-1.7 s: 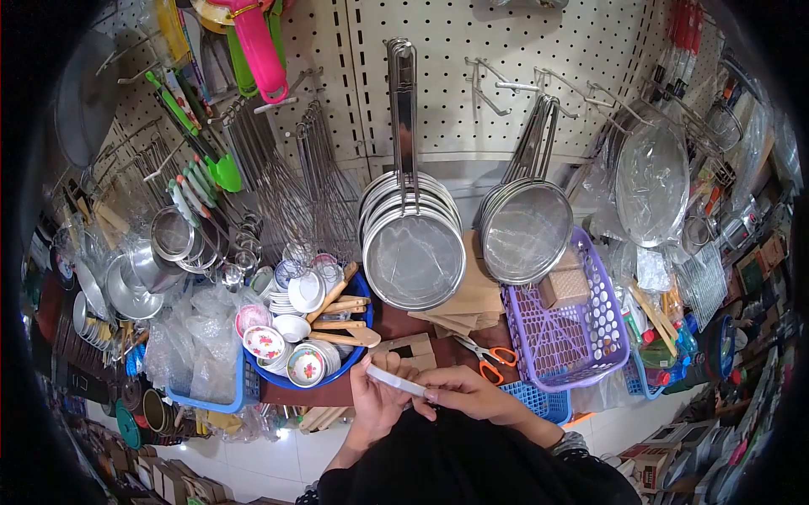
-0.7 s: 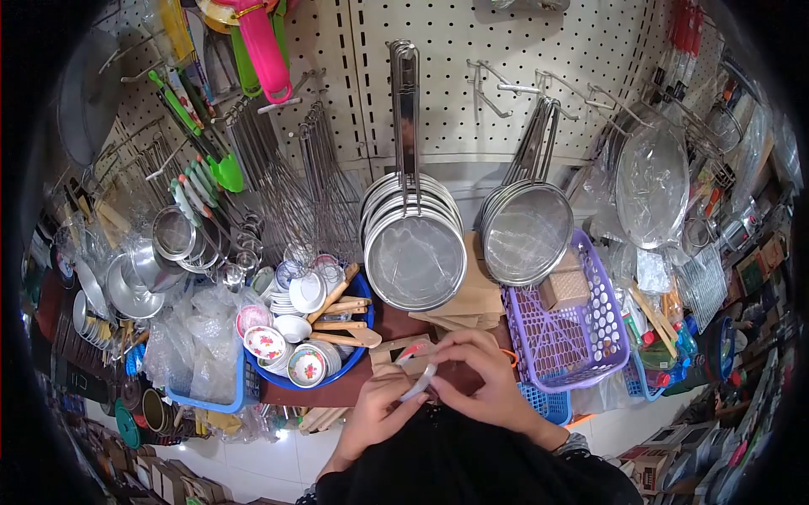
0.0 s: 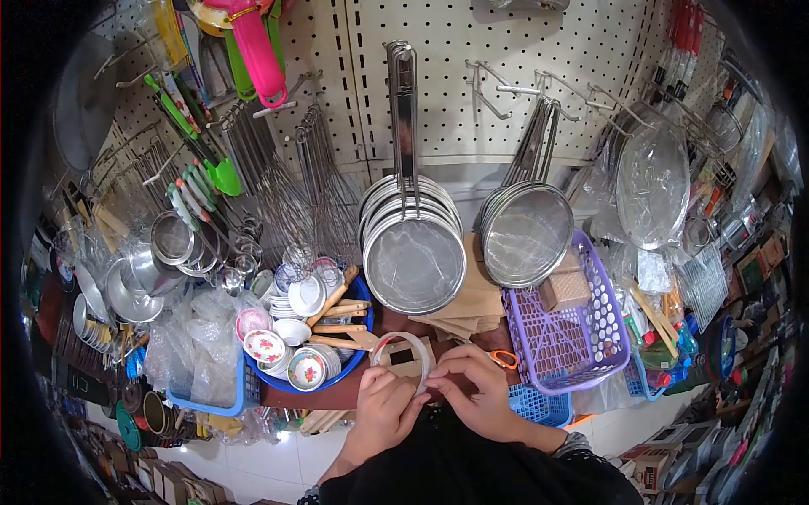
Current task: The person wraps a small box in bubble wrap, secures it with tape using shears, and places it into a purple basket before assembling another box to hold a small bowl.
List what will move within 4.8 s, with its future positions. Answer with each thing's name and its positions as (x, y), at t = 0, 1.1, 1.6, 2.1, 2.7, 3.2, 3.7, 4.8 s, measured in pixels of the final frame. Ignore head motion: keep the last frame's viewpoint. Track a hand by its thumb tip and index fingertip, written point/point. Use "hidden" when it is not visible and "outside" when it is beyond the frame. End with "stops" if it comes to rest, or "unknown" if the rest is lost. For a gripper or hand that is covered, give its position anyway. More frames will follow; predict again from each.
roll of clear tape: (402, 361) (404, 366) (402, 364) (407, 365) (420, 372) (422, 379) (429, 378) (449, 377)
left hand: (427, 396)/(415, 393) (431, 395)/(419, 396) (424, 390)/(416, 394) (430, 388)/(423, 389) (436, 393)/(429, 394) (434, 388)/(433, 390) (430, 379)/(431, 370) (450, 377)/(455, 342)
right hand: (429, 384)/(434, 375) (437, 383)/(440, 371) (430, 382)/(442, 362) (437, 372)/(446, 358) (444, 365)/(457, 355) (446, 361)/(458, 346) (448, 358)/(465, 341) (461, 336)/(473, 323)

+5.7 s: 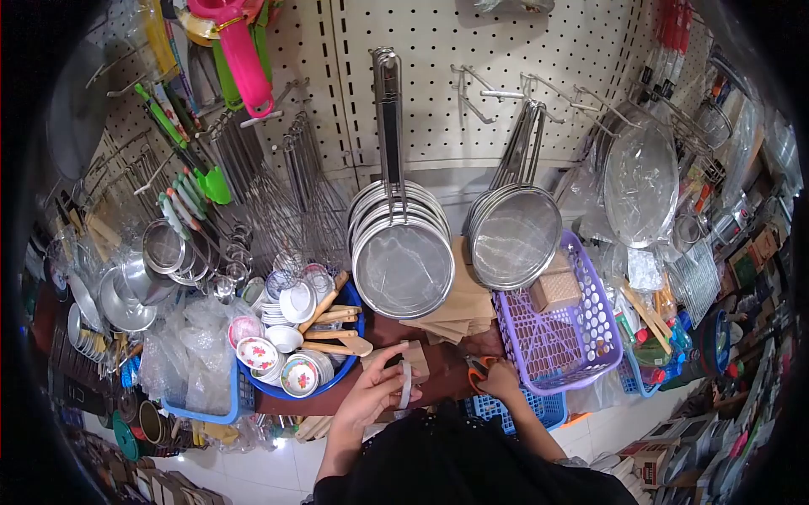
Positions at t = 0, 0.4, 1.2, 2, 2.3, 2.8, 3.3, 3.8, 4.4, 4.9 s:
roll of clear tape: (404, 385) (379, 389) (386, 408) (390, 412) (392, 413) (395, 410) (440, 387) (457, 353) stops
orange-handled shears: (473, 366) (469, 388) (447, 391) (451, 390) (453, 390) (458, 393) (477, 394) (480, 367) stops
strip of clear tape: hidden hidden hidden hidden hidden hidden hidden hidden (468, 356) (422, 365)
left hand: (403, 378)/(403, 346) (375, 383)/(374, 349) (385, 403)/(389, 369) (391, 406)/(395, 371) (393, 407)/(398, 372) (398, 408)/(400, 370) (462, 396)/(465, 357) (471, 372)/(484, 342) (467, 368)/(468, 347) (419, 382)/(424, 363)
right hand: (476, 382)/(488, 365) (468, 407)/(486, 392) (457, 417)/(457, 382) (463, 407)/(467, 384) (465, 402)/(469, 386) (466, 413)/(477, 389) (479, 400)/(496, 397) (481, 378)/(490, 363) (473, 371)/(480, 358) (433, 367)/(434, 355)

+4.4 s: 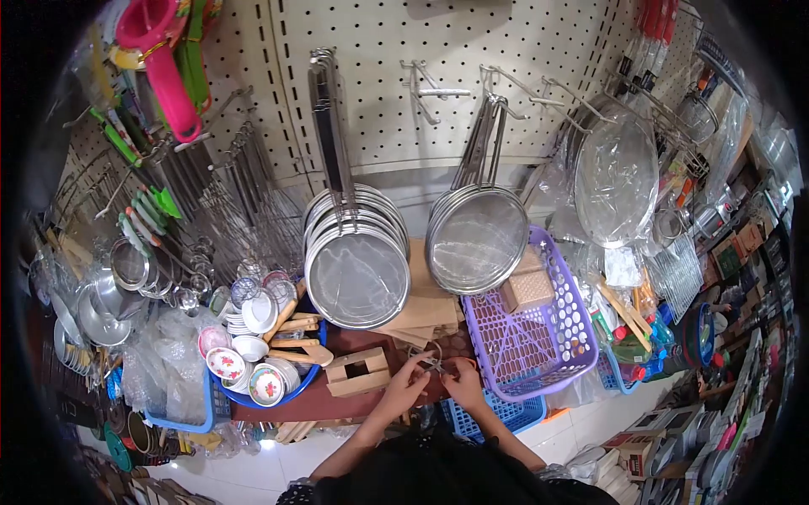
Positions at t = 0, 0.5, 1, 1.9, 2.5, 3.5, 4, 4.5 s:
strip of clear tape: (434, 362) (380, 376) (350, 378) (360, 382) stops
left hand: (430, 376)/(431, 355) (378, 394)/(383, 373) (339, 392)/(325, 378) (351, 400)/(341, 379) (363, 408)/(341, 379) (361, 412)/(358, 390) (361, 413)/(357, 389) (360, 412)/(344, 383)
right hand: (440, 376)/(447, 362) (391, 379)/(391, 367) (378, 370)/(376, 364) (382, 379)/(377, 380) (372, 376)/(370, 383) (365, 378)/(369, 373) (366, 380)/(368, 375) (364, 393)/(366, 371)

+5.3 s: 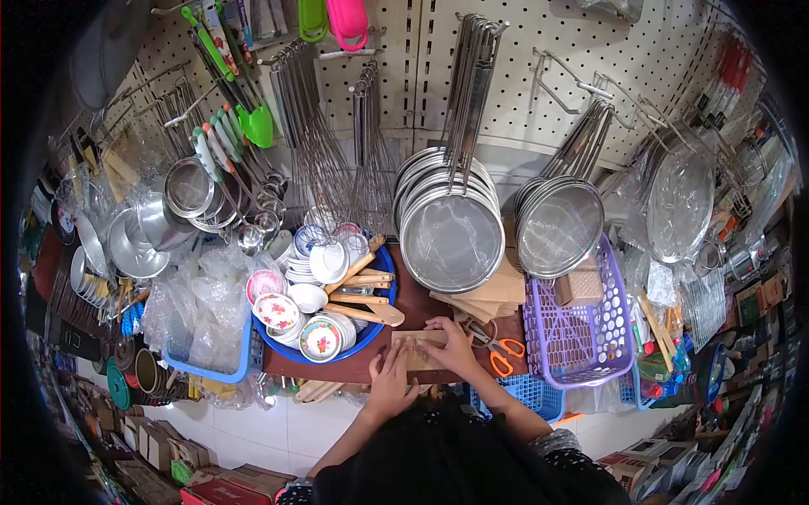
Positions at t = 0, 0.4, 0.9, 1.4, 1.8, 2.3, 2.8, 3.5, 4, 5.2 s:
left hand: (415, 381)/(407, 348) (415, 382)/(407, 347) (415, 381)/(407, 345) (416, 381)/(406, 347) (417, 381)/(405, 347) (408, 370)/(384, 346) (388, 354)/(398, 351) (415, 377)/(390, 339) (412, 375)/(396, 339) (406, 348)/(413, 331)
right hand: (420, 345)/(429, 324) (419, 348)/(426, 322) (422, 335)/(428, 321) (420, 352)/(427, 317) (422, 341)/(427, 321) (462, 328)/(459, 322) (478, 346)/(460, 346) (463, 369)/(468, 343) (450, 363)/(453, 349) (422, 380)/(418, 367)

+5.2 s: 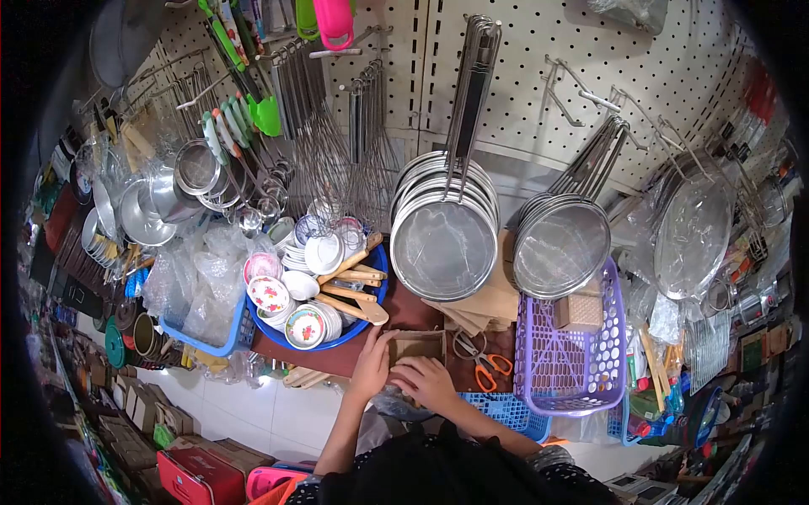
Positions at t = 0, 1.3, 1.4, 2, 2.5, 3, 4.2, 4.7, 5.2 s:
small bowl with red flower pattern: (305, 327) (305, 327) (305, 327) (305, 327) (305, 327) (305, 327) (305, 327) (307, 326) (378, 332)
left hand: (387, 349)/(396, 332) (398, 390)/(387, 326) (398, 390)/(386, 326) (397, 389)/(385, 325) (401, 382)/(387, 327) (400, 380)/(378, 325) (291, 329)/(282, 335) (289, 327)/(283, 334) (353, 335)/(349, 334)
right hand: (397, 382)/(394, 369) (425, 364)/(424, 346) (439, 358)/(444, 334) (429, 368)/(434, 333) (431, 380)/(430, 333) (429, 375)/(436, 327) (313, 335)/(328, 343) (323, 330)/(332, 332) (400, 343)/(405, 341)

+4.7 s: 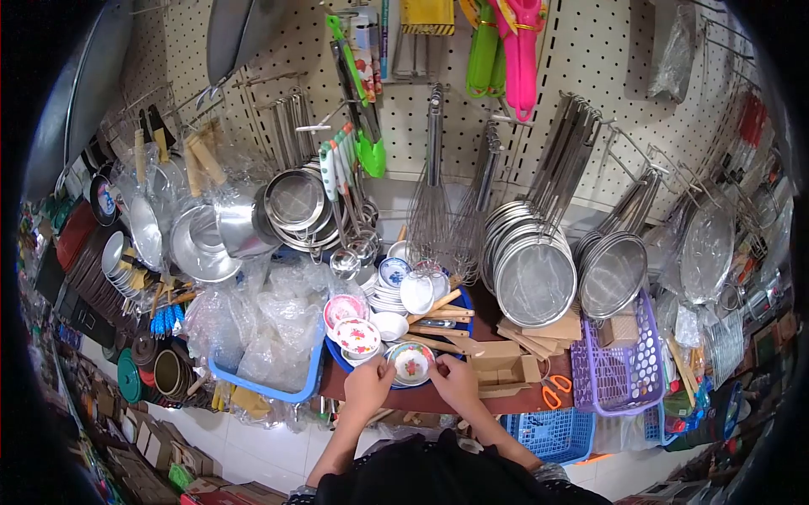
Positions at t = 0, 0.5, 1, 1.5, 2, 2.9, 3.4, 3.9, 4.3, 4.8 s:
small bowl with red flower pattern: (410, 364) (486, 360) (527, 362) (516, 350) (500, 370) (496, 376) (494, 385) (503, 378) (498, 376) (492, 374)
left hand: (393, 366)/(383, 373) (468, 365)/(463, 364) (501, 366)/(505, 360) (504, 356)/(500, 353) (485, 382)/(482, 372) (484, 380)/(480, 366) (481, 389)/(479, 374) (501, 378)/(497, 365) (417, 363)/(411, 358) (385, 364)/(379, 366)
right hand: (429, 365)/(435, 367) (506, 366)/(508, 364) (547, 367)/(554, 360) (529, 357)/(534, 343) (516, 371)/(519, 359) (511, 375)/(514, 370) (512, 383)/(511, 378) (516, 371)/(520, 360) (465, 368)/(468, 365) (413, 374)/(425, 380)

